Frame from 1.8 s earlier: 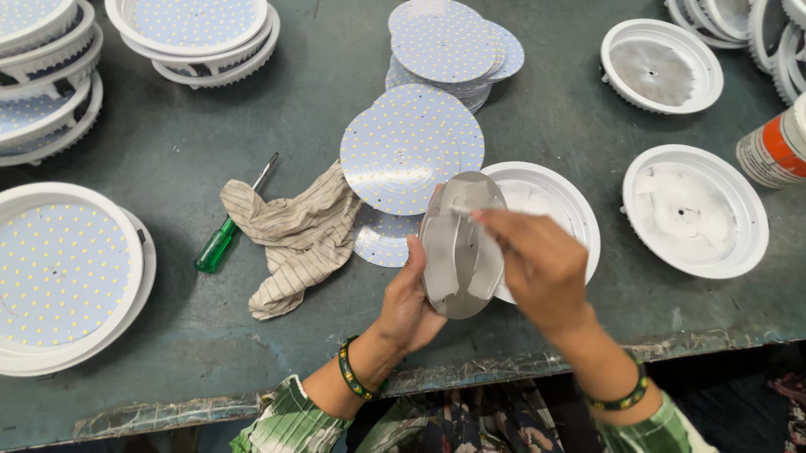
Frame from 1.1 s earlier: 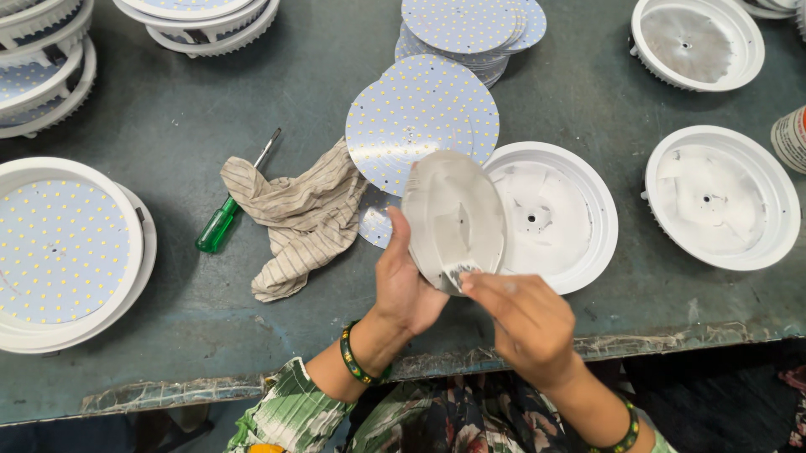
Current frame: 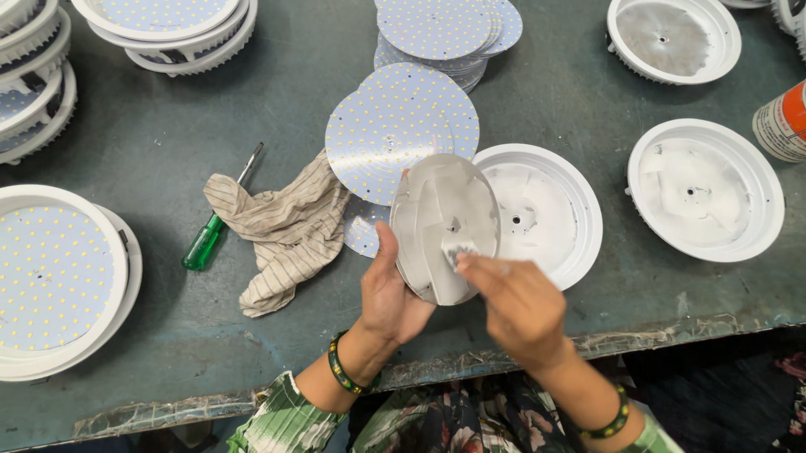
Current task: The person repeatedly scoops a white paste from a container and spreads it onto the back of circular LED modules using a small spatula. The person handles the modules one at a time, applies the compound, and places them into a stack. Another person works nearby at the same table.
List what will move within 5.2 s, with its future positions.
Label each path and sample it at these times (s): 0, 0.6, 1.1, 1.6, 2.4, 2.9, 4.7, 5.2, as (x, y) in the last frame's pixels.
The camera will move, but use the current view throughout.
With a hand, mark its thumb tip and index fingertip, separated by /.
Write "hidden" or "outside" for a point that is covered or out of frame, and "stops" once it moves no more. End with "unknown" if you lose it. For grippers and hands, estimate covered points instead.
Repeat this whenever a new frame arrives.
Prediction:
small paste spatula: (461, 255) (482, 209) (482, 305) (462, 206) (470, 316) (497, 251) hidden (618, 277)
round LED board: (445, 229) (452, 229) (454, 234) (464, 236) (462, 238) (460, 240) outside outside
white round lamp housing: (528, 220) (528, 220) (528, 220) (528, 220) (528, 220) (528, 220) outside outside
stack of white housings with LED boards: (53, 282) (53, 282) (53, 282) (53, 282) (53, 282) (53, 282) (53, 282) (26, 256)
left hand: (379, 222)/(444, 203) (384, 225)/(449, 207) (386, 229)/(438, 204) (400, 239)/(450, 216) (394, 227)/(452, 209) (392, 227)/(450, 208) (15, 309)/(4, 291) (127, 288)/(83, 251)
right hand: (490, 270)/(466, 256) (514, 226)/(495, 212) (518, 322)/(494, 307) (486, 234)/(467, 217) (505, 320)/(484, 305) (524, 279)/(501, 259) unknown

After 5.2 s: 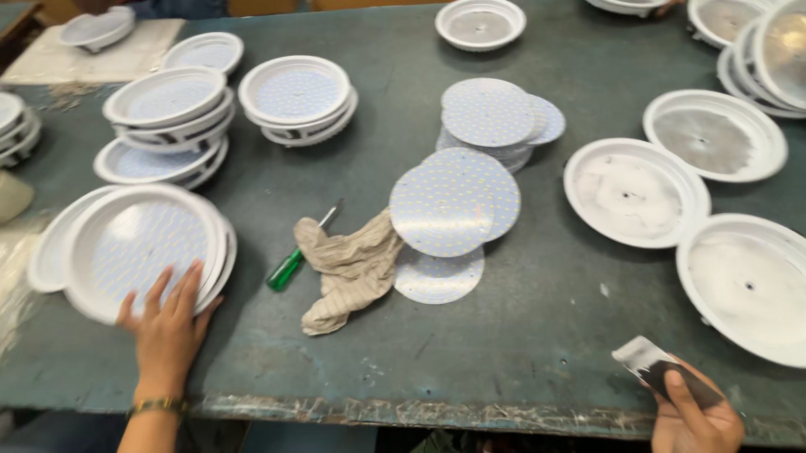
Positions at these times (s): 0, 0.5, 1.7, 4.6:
small paste spatula: (665, 371) (664, 371) outside hidden
round LED board: (144, 254) (135, 195) hidden hidden
white round lamp housing: (141, 253) (137, 191) hidden (167, 188)
white round lamp housing: (635, 193) (635, 193) (667, 191) (564, 304)
stack of white housings with LED boards: (164, 255) (158, 203) hidden (174, 206)
left hand: (220, 294)/(201, 258) (205, 243)/(183, 208) (638, 246)/(655, 233) (459, 295)/(459, 269)
right hand: (672, 381)/(669, 365) (668, 372)/(662, 354) outside outside

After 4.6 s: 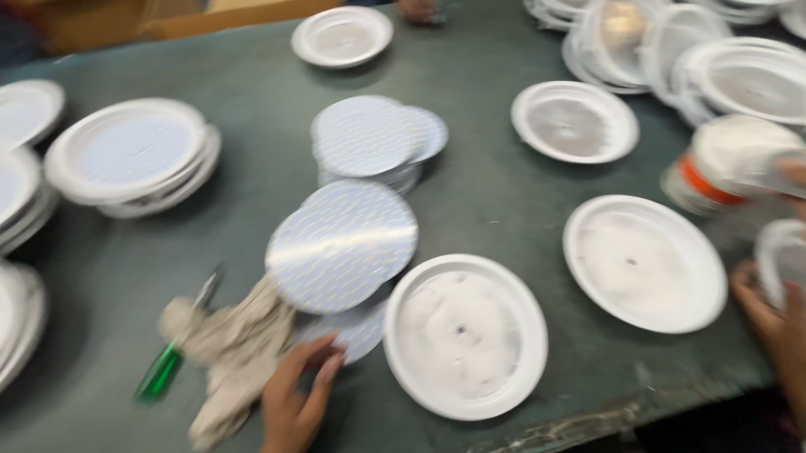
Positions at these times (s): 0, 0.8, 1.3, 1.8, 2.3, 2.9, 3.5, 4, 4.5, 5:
small paste spatula: hidden (552, 261) (367, 304) (363, 356) (368, 317) (401, 344) (334, 415) (377, 337) (336, 333) (333, 409)
round LED board: (331, 257) (312, 267) (387, 331) (385, 325) (393, 341) (379, 343) (349, 328) (375, 332) (379, 344) (365, 348)
left hand: (339, 366)/(334, 336) (257, 308)/(279, 281) (328, 355)/(365, 324) (323, 346)/(364, 323) (321, 351)/(368, 327) (308, 350)/(356, 326) (285, 352)/(328, 318) (309, 353)/(349, 323) (310, 358)/(338, 309) (281, 357)/(317, 303)
right hand: (771, 258)/(761, 243) (578, 261)/(569, 246) (397, 326)/(376, 310) (400, 374)/(367, 356) (389, 334)/(373, 330) (428, 356)/(406, 353) (365, 437)/(338, 422) (416, 351)/(386, 346) (363, 348)/(344, 336) (369, 420)/(340, 417)

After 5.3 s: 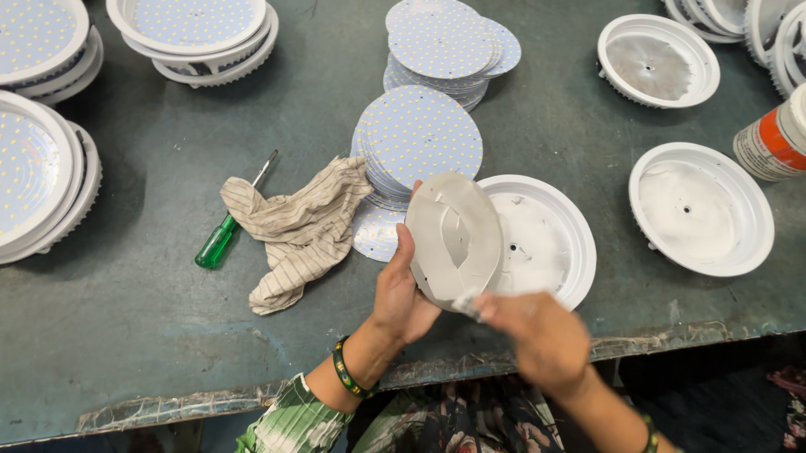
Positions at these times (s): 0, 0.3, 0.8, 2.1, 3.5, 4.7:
small paste spatula: (469, 305) (468, 205) (451, 250) (464, 291) (745, 325) (593, 280)
round LED board: (453, 242) (468, 244) (457, 238) (456, 224) (560, 253) outside
white round lamp housing: (521, 248) (521, 248) (521, 248) (521, 248) (528, 244) outside
left hand: (399, 227)/(427, 190) (417, 234)/(443, 194) (405, 228)/(432, 188) (392, 226)/(410, 186) (544, 325)/(565, 275) (10, 166)/outside
right hand: (505, 301)/(486, 289) (499, 225)/(484, 208) (486, 265)/(467, 253) (500, 307)/(479, 294) (744, 325)/(754, 316) (594, 275)/(587, 267)

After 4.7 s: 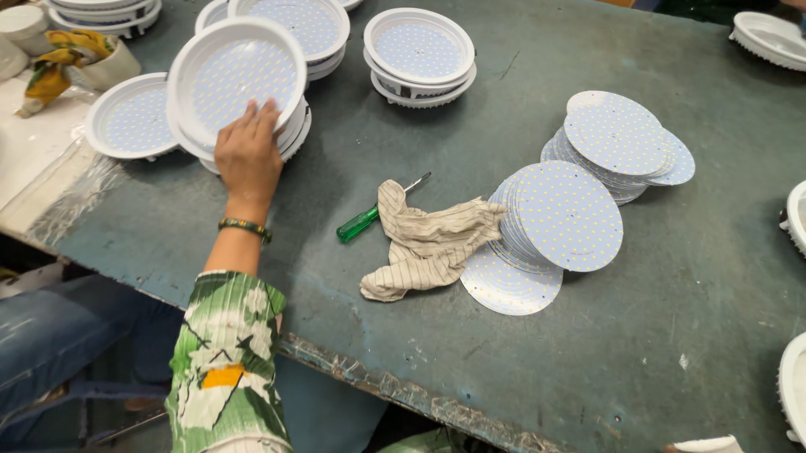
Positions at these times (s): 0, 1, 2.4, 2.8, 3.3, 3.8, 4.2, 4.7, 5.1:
small paste spatula: (708, 445) outside outside outside (655, 312) (658, 347) (657, 336) (610, 361) (642, 327)
round LED board: (241, 86) hidden (304, 133) stops
round LED board: (569, 215) (569, 215) (579, 230) (571, 315) (587, 343) (582, 338) (581, 348) (564, 323) (568, 323)
white round lamp housing: (237, 86) hidden (305, 134) stops
left hand: (276, 125)/(275, 109) (701, 350)/(724, 329) (610, 252)/(623, 211) (552, 302)/(580, 301) (569, 338)/(605, 329) (550, 314)/(597, 326) (555, 311)/(598, 317) (534, 304)/(572, 298) (541, 305)/(580, 302)
right hand: (711, 441)/(704, 428) outside outside outside (649, 345)/(657, 313) (672, 378)/(659, 349) (677, 365)/(661, 347) (610, 383)/(615, 364) (655, 362)/(650, 342)

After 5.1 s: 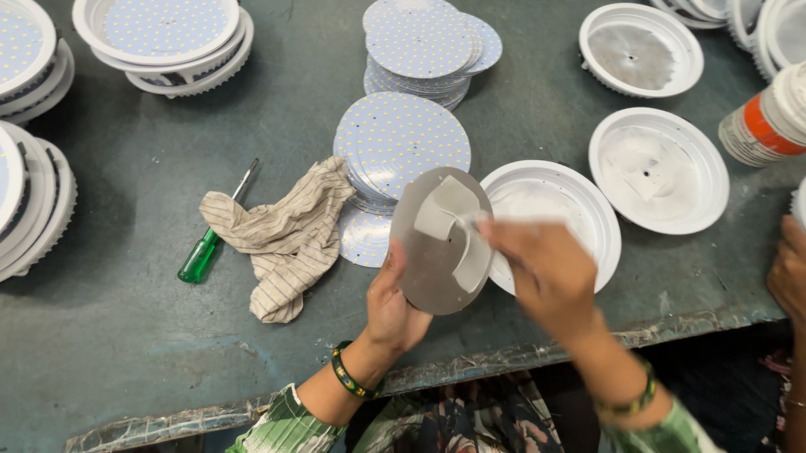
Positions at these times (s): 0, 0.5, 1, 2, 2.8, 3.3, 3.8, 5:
small paste spatula: (474, 221) (462, 281) (433, 202) (451, 235) (486, 251) (483, 303) (487, 243) (468, 329)
round LED board: (442, 240) (439, 238) (445, 247) (452, 245) (444, 242) (447, 240) (455, 251) (443, 245)
left hand: (394, 244)/(430, 221) (389, 241)/(429, 219) (399, 241)/(417, 195) (401, 237)/(424, 189) (378, 225)/(407, 183) (381, 229)/(406, 187) (387, 235)/(445, 220) (382, 241)/(433, 219)
right hand: (497, 247)/(482, 232) (485, 295)/(472, 285) (455, 229)/(442, 208) (485, 255)/(467, 239) (513, 275)/(501, 259) (519, 309)/(502, 299) (512, 272)/(489, 252) (500, 338)/(483, 324)

